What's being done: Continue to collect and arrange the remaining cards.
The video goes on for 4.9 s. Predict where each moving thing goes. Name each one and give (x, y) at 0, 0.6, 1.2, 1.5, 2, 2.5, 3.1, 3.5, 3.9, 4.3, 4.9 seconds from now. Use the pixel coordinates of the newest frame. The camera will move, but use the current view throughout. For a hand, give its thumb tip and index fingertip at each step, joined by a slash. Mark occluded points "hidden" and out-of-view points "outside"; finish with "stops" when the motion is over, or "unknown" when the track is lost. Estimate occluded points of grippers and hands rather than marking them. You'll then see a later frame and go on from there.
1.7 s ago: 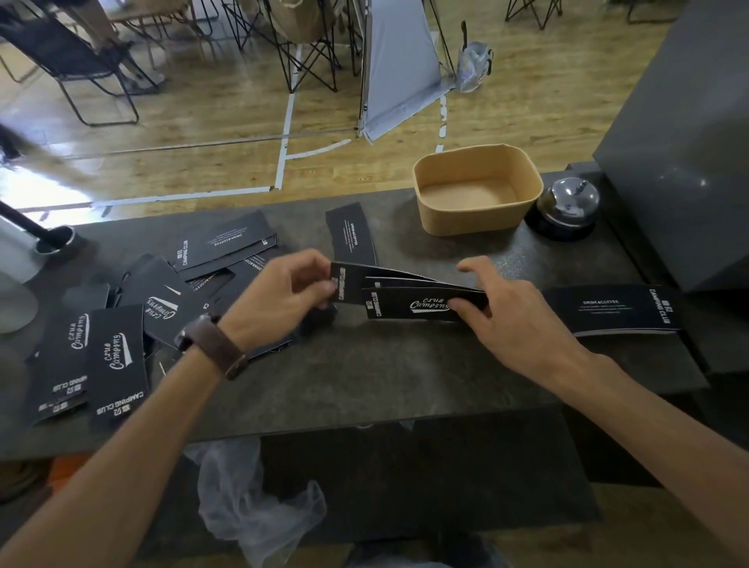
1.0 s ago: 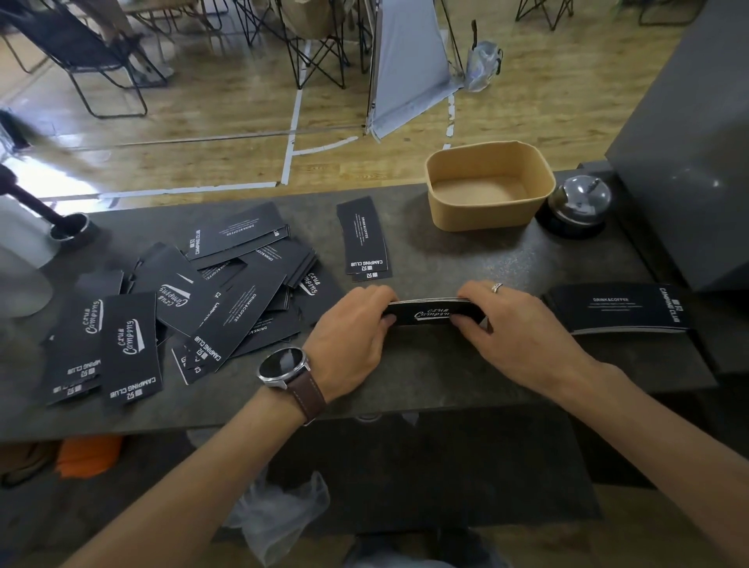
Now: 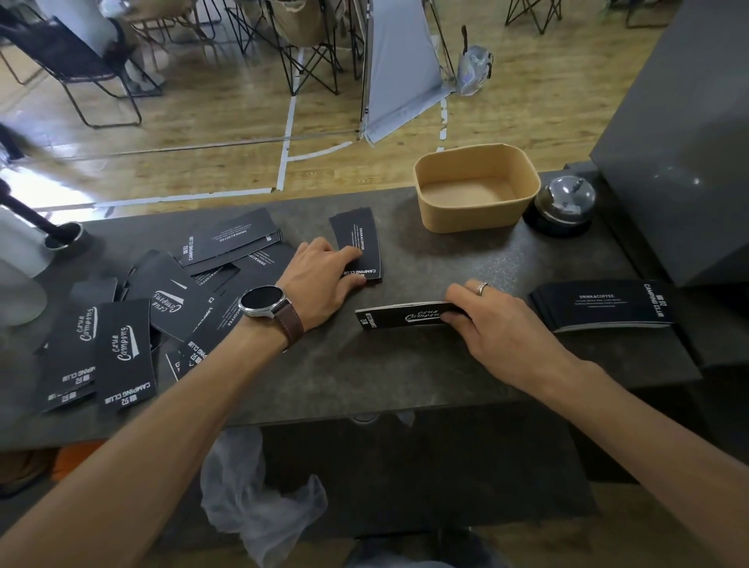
black printed card: (357, 242) (380, 246) hidden hidden hidden hidden hidden hidden hidden hidden hidden
black printed card: hidden (347, 251) (347, 251) (347, 251) (356, 254) (363, 252) (384, 298) hidden hidden hidden hidden
left hand: (365, 271)/(359, 249) (331, 266)/(335, 262) (362, 329)/(367, 302) (379, 324)/(381, 317) (358, 276)/(356, 250) (381, 284)/(370, 262) (327, 299)/(337, 291) (362, 327)/(381, 303) (392, 306)/(387, 303) (387, 316)/(380, 312) (160, 334)/(114, 338)
right hand: (444, 312)/(452, 313) (443, 313)/(450, 310) (438, 314)/(454, 312) (437, 314)/(442, 311) (439, 319)/(445, 315) (440, 318)/(447, 316) (443, 318)/(457, 294) (437, 316)/(450, 315) (444, 312)/(453, 312) (436, 317)/(448, 319) (436, 328)/(444, 323)

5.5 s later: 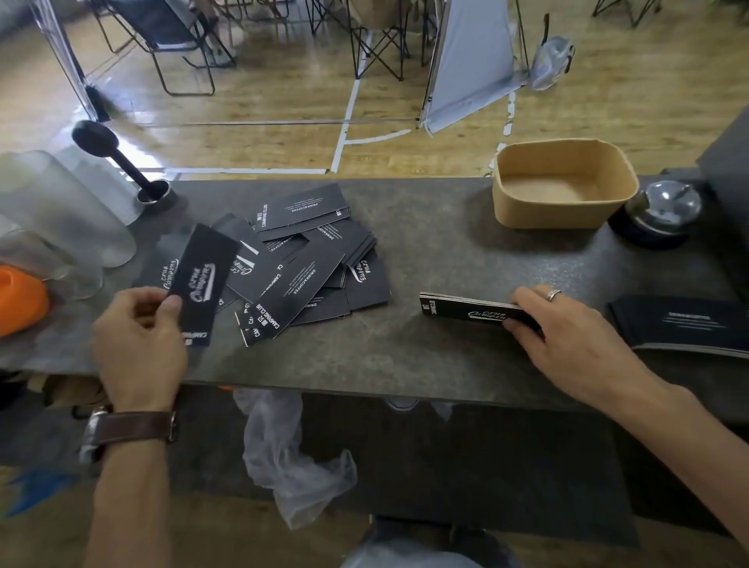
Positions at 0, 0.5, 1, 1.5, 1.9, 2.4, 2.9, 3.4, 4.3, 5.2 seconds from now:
stack of black cards: (479, 310) (454, 330) (448, 329) (440, 331) (440, 330) (440, 330) (440, 329) (442, 330) (516, 333) (574, 300)
black printed card: (199, 285) (449, 318) hidden hidden hidden hidden hidden hidden hidden hidden
black printed card: (167, 267) (167, 267) (167, 267) (167, 266) (164, 279) (163, 262) (390, 301) hidden hidden hidden
left hand: (173, 296)/(169, 292) (401, 311)/(418, 315) (414, 308)/(438, 312) (210, 279)/(191, 276) (200, 305)/(145, 288) (195, 288)/(138, 267) (349, 301)/(364, 278) (403, 312)/(421, 320) (478, 364)/(490, 324) (602, 353)/(598, 280)
right hand: (504, 322)/(516, 323) (471, 335)/(480, 302) (465, 334)/(477, 334) (464, 338)/(480, 337) (464, 338)/(479, 336) (462, 337)/(477, 335) (461, 334)/(475, 318) (457, 335)/(473, 332) (537, 346)/(555, 345) (606, 393)/(644, 360)

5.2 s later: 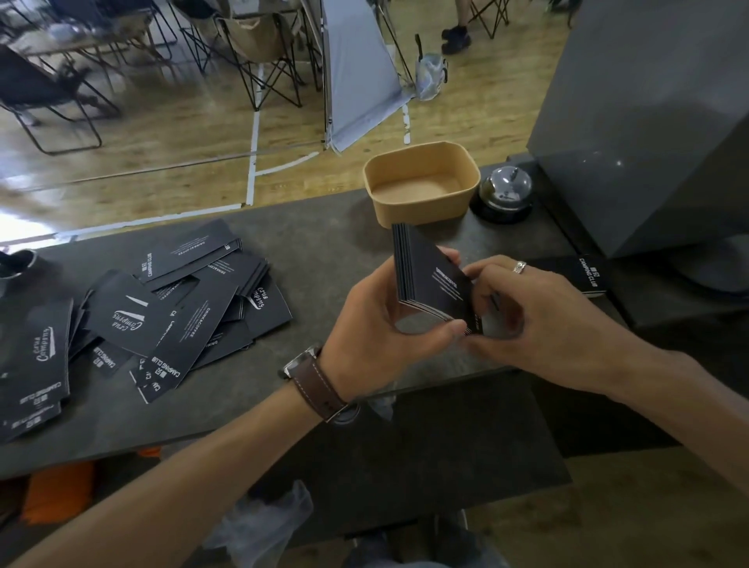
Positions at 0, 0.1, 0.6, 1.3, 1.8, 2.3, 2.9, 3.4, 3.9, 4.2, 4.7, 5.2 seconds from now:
stack of black cards: (433, 281) (432, 284) (550, 265) (550, 275) (545, 276) (545, 277) (530, 278) stops
black printed card: (190, 330) (190, 330) (190, 330) (190, 330) (190, 330) (190, 330) (190, 330) (190, 330) (190, 324) (220, 320) (327, 328) (354, 310)
left hand: (453, 320)/(439, 260) (458, 326)/(439, 259) (503, 293)/(488, 268) (518, 302)/(507, 279) (528, 304)/(509, 272) (522, 298)/(506, 280) (444, 311)/(419, 296) (184, 350)/(164, 350) (197, 366)/(165, 342) (229, 366)/(197, 344) (307, 383)/(302, 365) (199, 368)/(194, 341)
right hand: (462, 354)/(480, 318) (465, 351)/(481, 317) (589, 292)/(591, 262) (583, 299)/(581, 268) (571, 301)/(573, 269) (571, 300)/(576, 272) (534, 283)/(538, 258) (303, 321)/(304, 308) (233, 338)/(229, 325) (251, 329)/(253, 341) (323, 326)/(320, 329) (365, 309)/(365, 310)

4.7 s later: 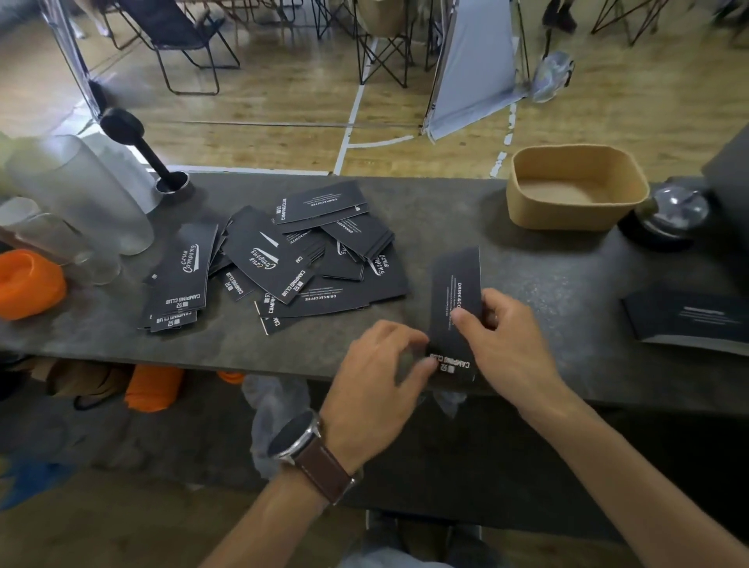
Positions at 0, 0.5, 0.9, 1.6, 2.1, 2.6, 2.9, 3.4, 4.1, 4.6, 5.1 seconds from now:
black printed card: (455, 312) (481, 301) (483, 300) (481, 301) (479, 302) (479, 303) (478, 304) (470, 302) (449, 308) (444, 310) (444, 313)
black printed card: (322, 299) (322, 299) (338, 292) (342, 279) (336, 296) (352, 298) (364, 290) (385, 306) hidden hidden hidden
left hand: (433, 360)/(428, 341) (317, 316)/(317, 289) (318, 303)/(318, 297) (317, 284)/(313, 290) (345, 310)/(327, 281) (357, 316)/(366, 259) (363, 274)/(351, 238) (352, 301)/(356, 293) (415, 299)/(410, 303) (396, 303)/(395, 294) (219, 290)/(181, 279)
right hand: (454, 308)/(449, 310) (496, 303)/(494, 304) (491, 313)/(498, 314) (493, 316)/(497, 312) (493, 314)/(498, 312) (493, 318)/(497, 314) (492, 319)/(493, 315) (487, 303)/(492, 318) (475, 310)/(484, 309) (470, 318)/(479, 322) (468, 319)/(481, 323)

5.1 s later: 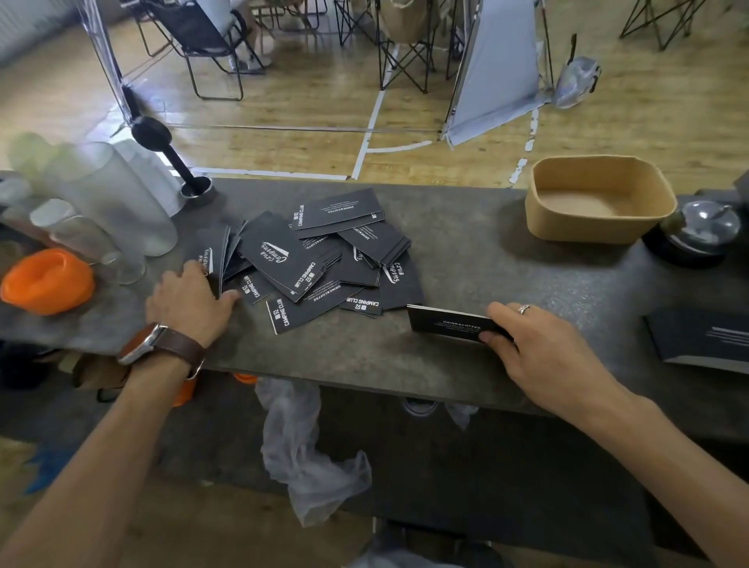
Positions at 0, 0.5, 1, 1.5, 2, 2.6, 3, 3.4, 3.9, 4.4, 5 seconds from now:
black printed card: (205, 260) (205, 268) (200, 258) (340, 304) (437, 327) (423, 324) hidden hidden hidden hidden hidden
left hand: (236, 294)/(200, 282) (225, 296)/(186, 276) (210, 270)/(202, 260) (303, 294)/(337, 287) (424, 330)/(408, 323) (393, 331)/(371, 280) (428, 330)/(432, 295) (433, 324)/(433, 320) (316, 289)/(307, 273) (218, 305)/(207, 295) (228, 304)/(176, 285)

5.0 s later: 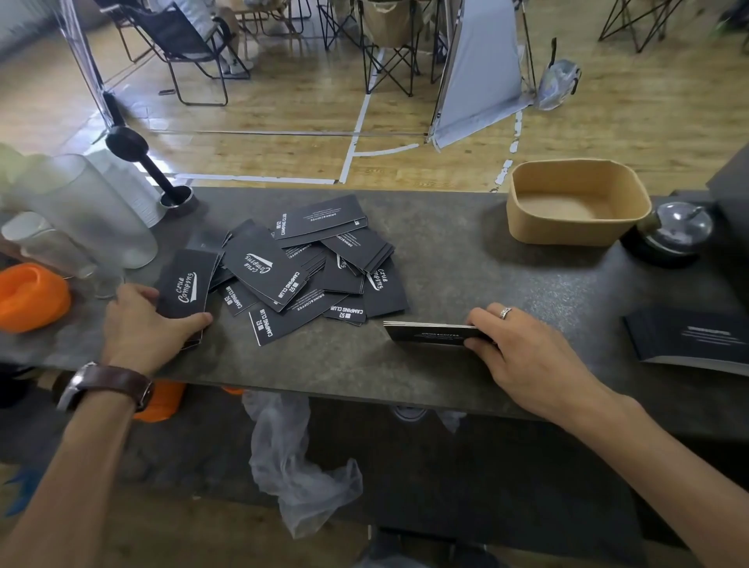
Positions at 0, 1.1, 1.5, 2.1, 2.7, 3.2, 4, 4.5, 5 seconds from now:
black printed card: (437, 334) (436, 331) (448, 326) (442, 323) (447, 325) (458, 319) (458, 319) (457, 319) (475, 324)
black printed card: (185, 290) (359, 326) (381, 316) (397, 326) hidden hidden hidden hidden hidden
black printed card: hidden (184, 300) (184, 300) (184, 300) (184, 300) (184, 300) (182, 293) (296, 299) hidden
left hand: (210, 315)/(155, 298) (358, 338)/(355, 335) (407, 330)/(397, 328) (374, 325)/(332, 276) (433, 321)/(412, 317) (371, 307)/(360, 290) (201, 318)/(165, 342) (273, 302)/(294, 292) (454, 329)/(444, 325)
right hand: (466, 336)/(474, 336) (466, 332)/(471, 334) (466, 332)/(472, 335) (451, 340)/(478, 339) (470, 331)/(479, 336) (485, 329)/(494, 330) (485, 330)/(495, 330) (485, 329)/(494, 329) (472, 327)/(483, 339)

